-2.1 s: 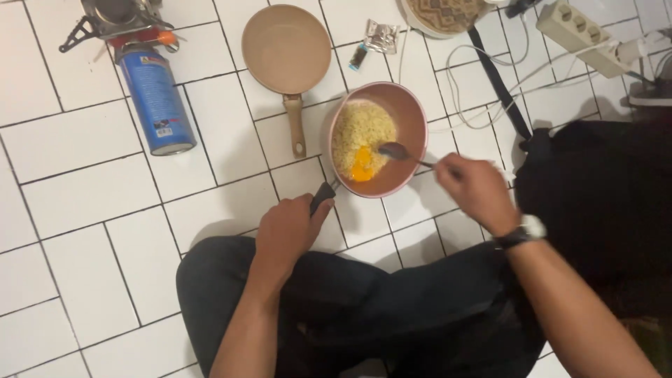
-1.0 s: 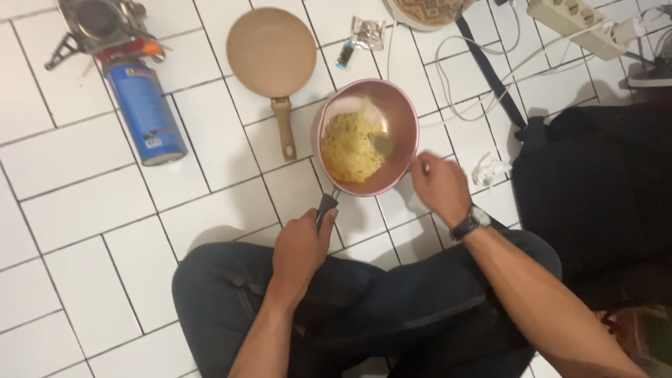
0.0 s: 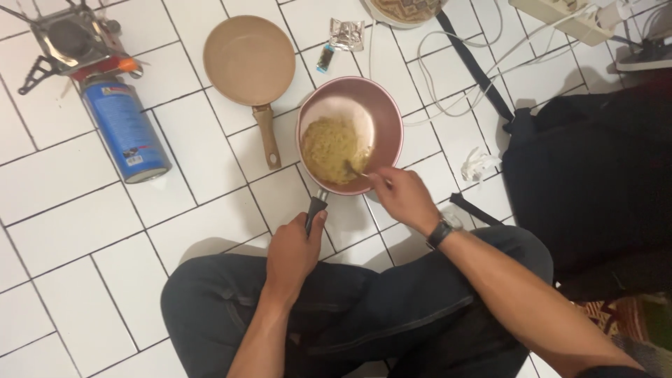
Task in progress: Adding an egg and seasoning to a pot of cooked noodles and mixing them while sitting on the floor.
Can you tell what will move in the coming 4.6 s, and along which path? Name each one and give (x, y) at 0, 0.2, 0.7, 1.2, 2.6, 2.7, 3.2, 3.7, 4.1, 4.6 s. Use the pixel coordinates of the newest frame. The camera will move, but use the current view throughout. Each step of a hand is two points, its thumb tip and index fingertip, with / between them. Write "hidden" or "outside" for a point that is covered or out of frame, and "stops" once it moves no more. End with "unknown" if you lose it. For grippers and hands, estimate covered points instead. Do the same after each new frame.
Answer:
metal spoon: (362, 173) (372, 167) (384, 154) (384, 145) (360, 159) (368, 158) (358, 175) (360, 163) (360, 176) (367, 149)
right hand: (379, 168)/(377, 170) (382, 164)/(386, 173) (389, 163)/(386, 161) (389, 163)/(393, 168) (375, 169)/(380, 173) (380, 165)/(380, 165) (377, 173)/(374, 173) (377, 171)/(381, 175) stops

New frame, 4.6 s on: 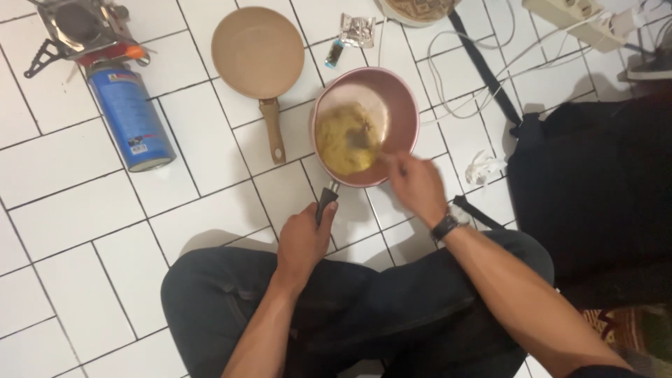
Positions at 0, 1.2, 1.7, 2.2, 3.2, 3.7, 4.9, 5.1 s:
metal spoon: (375, 150) (371, 170) (384, 150) (376, 173) (380, 171) (388, 160) (390, 149) (376, 162)
right hand: (385, 169)/(385, 172) (392, 174)/(385, 171) (393, 173)/(384, 170) (395, 168)/(391, 167) (389, 173)/(393, 184) (402, 163)/(394, 168) (403, 157)/(408, 165) (391, 163)/(392, 165)

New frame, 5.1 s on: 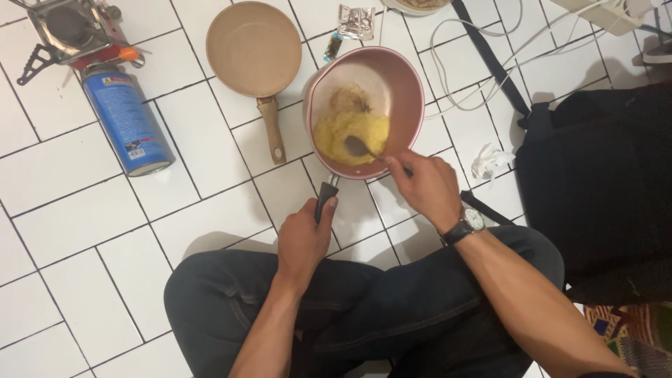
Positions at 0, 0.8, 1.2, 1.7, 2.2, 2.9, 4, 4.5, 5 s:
pink saucepan with black handle: (365, 112) (360, 127) (361, 138) (362, 138) (356, 133) stops
metal spoon: (375, 156) (384, 176) stops
silver foil seasoning sachet: (356, 22) (356, 22) (356, 22) (358, 35) (393, 49) (352, 141) (351, 137) (351, 146) (346, 154)
left hand: (333, 201)/(321, 219) (330, 203)/(319, 226) (329, 207)/(315, 231) (322, 208)/(309, 216) (327, 162)/(311, 151) (364, 151)/(357, 130) (352, 136)/(351, 124) (351, 138)/(351, 131) (346, 132)/(352, 135)
right hand: (391, 158)/(393, 159) (414, 151)/(421, 171) (388, 28)/(382, 10) (374, 44)/(373, 31) (399, 57)/(402, 43) (370, 143)/(364, 133) (366, 138)/(363, 118) (363, 141)/(362, 130) (358, 135)/(357, 124)

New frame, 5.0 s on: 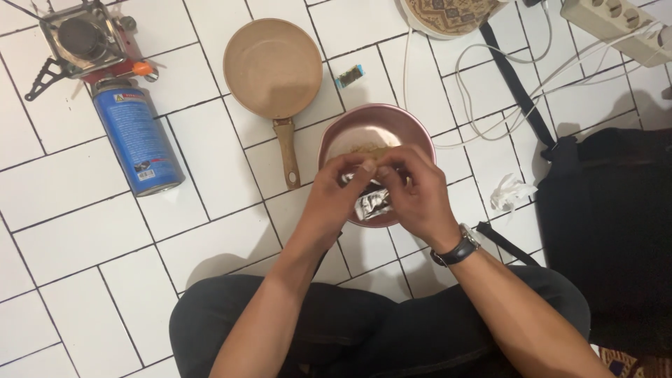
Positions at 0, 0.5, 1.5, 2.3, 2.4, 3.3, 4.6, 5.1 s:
silver foil seasoning sachet: (372, 201) (355, 186) (395, 147) (366, 175) (368, 177) (352, 188) (381, 180) (380, 187)
left hand: (367, 165)/(373, 166) (347, 156)/(350, 165) (389, 156)/(387, 135) (357, 181)/(354, 182) (363, 180)/(355, 180) (349, 174)/(348, 168) (365, 179)/(361, 167) (376, 187)/(377, 172)
right hand: (380, 171)/(380, 160) (396, 170)/(395, 161) (444, 149)/(443, 143) (424, 163)/(421, 151) (416, 168)/(413, 160) (417, 97)/(416, 91) (399, 176)/(395, 157) (387, 186)/(387, 170)

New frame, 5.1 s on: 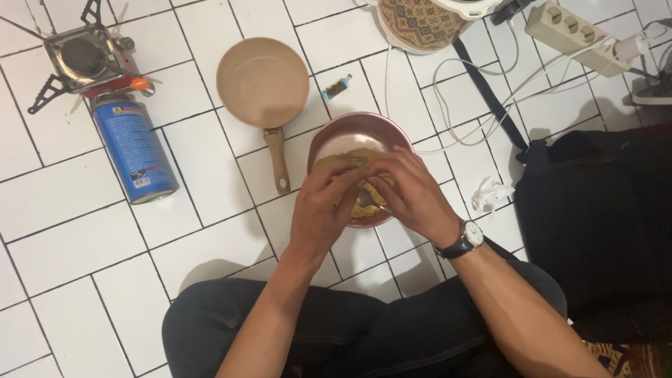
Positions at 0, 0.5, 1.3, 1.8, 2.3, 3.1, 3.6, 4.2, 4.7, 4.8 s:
silver foil seasoning sachet: (363, 185) (363, 192) (373, 172) (381, 175) (369, 169) (360, 178) (370, 173) (379, 168) (375, 174) (371, 166)
left hand: (360, 185)/(360, 171) (359, 182)/(359, 174) (317, 152)/(316, 151) (378, 194)/(378, 171) (352, 184)/(364, 167) (343, 185)/(350, 180) (358, 182)/(363, 169) (333, 161)/(336, 141) (325, 166)/(336, 141) (321, 162)/(332, 137)
right hand: (371, 185)/(370, 170) (371, 184)/(370, 175) (391, 157)/(392, 154) (381, 163)/(383, 149) (382, 176)/(367, 155) (364, 184)/(359, 175) (378, 171)/(379, 168) (387, 165)/(382, 155) (378, 169)/(376, 155) (376, 168)/(378, 157)

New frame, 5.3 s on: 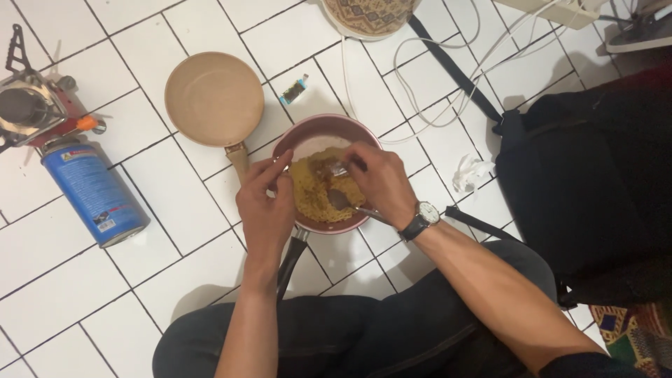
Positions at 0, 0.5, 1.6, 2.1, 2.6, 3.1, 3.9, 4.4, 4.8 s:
silver foil seasoning sachet: (339, 168) (336, 167) (325, 174) (333, 65) (313, 69) stops
small dark sachet with blue ends: (294, 91) (294, 91) (294, 91) (300, 87) (298, 78) (337, 202) (335, 207) (327, 187) (336, 195)
left hand: (283, 177)/(289, 151) (282, 176)/(288, 149) (308, 178)/(306, 170) (291, 88)/(290, 81) (302, 88)/(293, 83) (339, 212)/(331, 193) (331, 209)/(330, 199) (317, 184)/(326, 182) (316, 190)/(298, 176)
right hand: (349, 165)/(348, 154) (345, 163)/(348, 150) (339, 184)/(331, 168) (339, 67)/(344, 70) (343, 58)/(352, 42) (343, 194)/(340, 185) (341, 209)/(334, 196) (337, 186)/(335, 179) (340, 184)/(354, 162)

